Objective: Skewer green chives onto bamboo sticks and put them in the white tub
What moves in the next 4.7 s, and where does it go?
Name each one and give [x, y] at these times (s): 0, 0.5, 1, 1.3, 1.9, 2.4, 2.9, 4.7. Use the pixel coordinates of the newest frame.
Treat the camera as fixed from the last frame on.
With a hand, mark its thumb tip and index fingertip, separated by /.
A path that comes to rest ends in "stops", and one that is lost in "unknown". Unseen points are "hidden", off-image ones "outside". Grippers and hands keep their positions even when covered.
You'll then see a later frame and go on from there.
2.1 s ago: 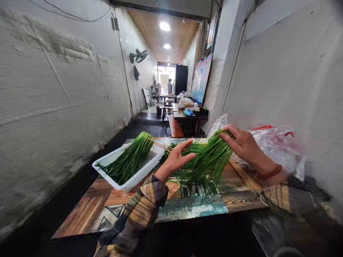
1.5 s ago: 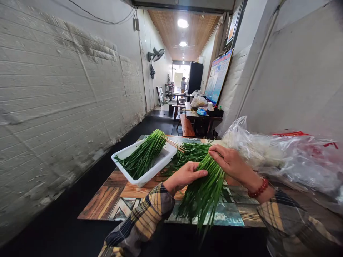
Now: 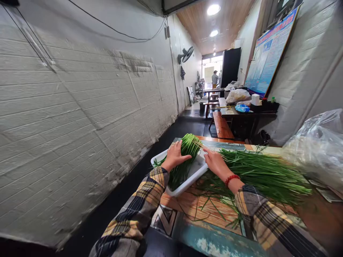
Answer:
right hand: [205, 155]/[202, 151] [214, 153]/[209, 155] [231, 173]/[228, 163] [250, 235]/[237, 222] [287, 216]/[273, 207] outside outside outside

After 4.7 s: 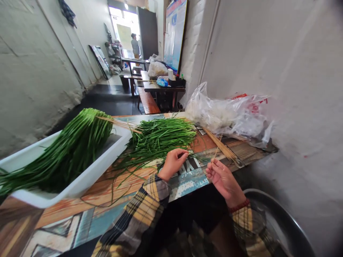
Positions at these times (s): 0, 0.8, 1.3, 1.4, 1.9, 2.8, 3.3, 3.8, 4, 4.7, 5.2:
single bamboo skewer: [214, 158] [195, 162] [194, 157] [201, 168] [202, 168] [204, 168] [205, 167] [205, 169] [206, 173] [203, 175] [202, 185]
left hand: [187, 154]/[189, 155] [190, 159]/[189, 165] [183, 150]/[184, 154] [179, 147]/[181, 149] [175, 144]/[176, 134] [170, 167]/[173, 151] [165, 157]/[170, 143] [167, 156]/[171, 139] [170, 150]/[176, 140] [177, 149]/[177, 151] [180, 153]/[181, 155]
right hand: [209, 164]/[210, 162] [196, 167]/[192, 166] [193, 154]/[191, 156] [197, 147]/[196, 149] [199, 143]/[197, 145] [206, 144]/[204, 145] [208, 143]/[205, 145] [203, 144]/[200, 145] [199, 147]/[195, 144] [191, 151]/[187, 148] [191, 161]/[187, 157]

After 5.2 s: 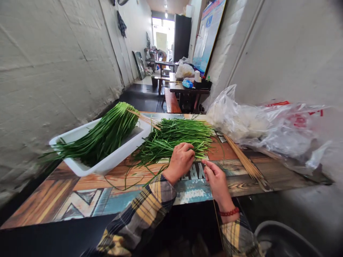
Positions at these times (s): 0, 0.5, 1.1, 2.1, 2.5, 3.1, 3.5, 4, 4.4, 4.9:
green chive stalk: [193, 157] [191, 162] [193, 161] [192, 162] [192, 161] [194, 162] [193, 162] [193, 162] [196, 166] [196, 166]
left hand: [194, 155]/[195, 157] [197, 162]/[200, 163] [197, 161]/[201, 162] [197, 162]/[198, 165] [197, 162]/[198, 165] [198, 164]/[199, 166] [196, 162]/[197, 164] [197, 162]/[197, 165] [199, 166]/[200, 169] [190, 153]/[192, 154]
right hand: [205, 166]/[202, 161] [203, 170]/[200, 165] [204, 170]/[200, 164] [203, 171]/[198, 165] [203, 170]/[198, 164] [203, 170]/[199, 166] [201, 169]/[197, 170] [202, 169]/[198, 171] stops

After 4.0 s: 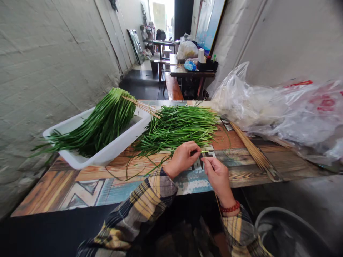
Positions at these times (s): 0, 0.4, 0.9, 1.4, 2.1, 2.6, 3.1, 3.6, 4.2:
green chive stalk: [196, 153] [199, 157] [198, 157] [198, 157] [201, 156] [203, 154] [203, 155] [208, 154] [215, 156]
green chive stalk: hidden hidden hidden hidden [197, 144] [198, 148] [199, 150] stops
left hand: [199, 153]/[200, 156] [201, 156]/[202, 160] [192, 143]/[195, 144] [194, 142]/[194, 140] [194, 146]/[201, 145] [193, 148]/[198, 150] [202, 151]/[203, 152] [202, 150]/[202, 154] [203, 152]/[203, 156]
right hand: [205, 160]/[201, 161] [205, 160]/[202, 163] [202, 160]/[200, 164] [202, 160]/[200, 165] [206, 158]/[204, 163] [209, 158]/[207, 153] [209, 159]/[205, 155] [214, 157]/[212, 152] [219, 156]/[219, 157]

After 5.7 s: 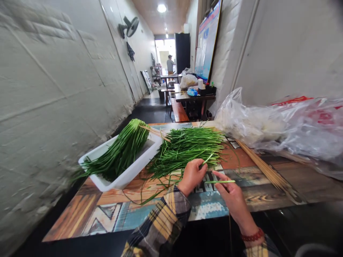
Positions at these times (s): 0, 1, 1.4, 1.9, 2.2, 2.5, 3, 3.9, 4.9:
single bamboo skewer: [228, 207] [229, 212] [231, 214] [231, 216] stops
green chive stalk: [217, 181] [214, 175] [214, 175] [215, 175] [215, 177] [215, 177] [215, 177] [215, 178] [211, 180]
green chive stalk: [203, 164] [207, 169] [209, 169] [210, 170] [210, 170] [210, 170] [210, 170] [212, 173] [211, 178]
left hand: [208, 166]/[207, 171] [213, 169]/[214, 173] [212, 169]/[213, 171] [214, 171]/[217, 172] [213, 170]/[216, 173] [213, 169]/[215, 173] [213, 170]/[216, 173] [215, 173]/[217, 177] [200, 161]/[204, 160]
right hand: [215, 183]/[213, 174] [220, 176]/[218, 172] [219, 177]/[217, 173] [220, 177]/[216, 173] [219, 179]/[216, 173] [219, 179]/[215, 173] [219, 179]/[215, 173] [219, 178]/[220, 171] [218, 177]/[219, 173]

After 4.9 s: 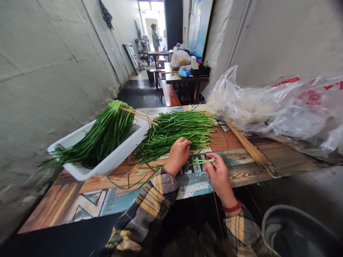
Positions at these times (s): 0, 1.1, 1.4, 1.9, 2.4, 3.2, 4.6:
left hand: [189, 145]/[193, 144] [198, 150]/[201, 152] [198, 154]/[204, 155] [200, 153]/[201, 156] [201, 155]/[203, 157] [201, 155]/[202, 158] [205, 160]/[205, 162]

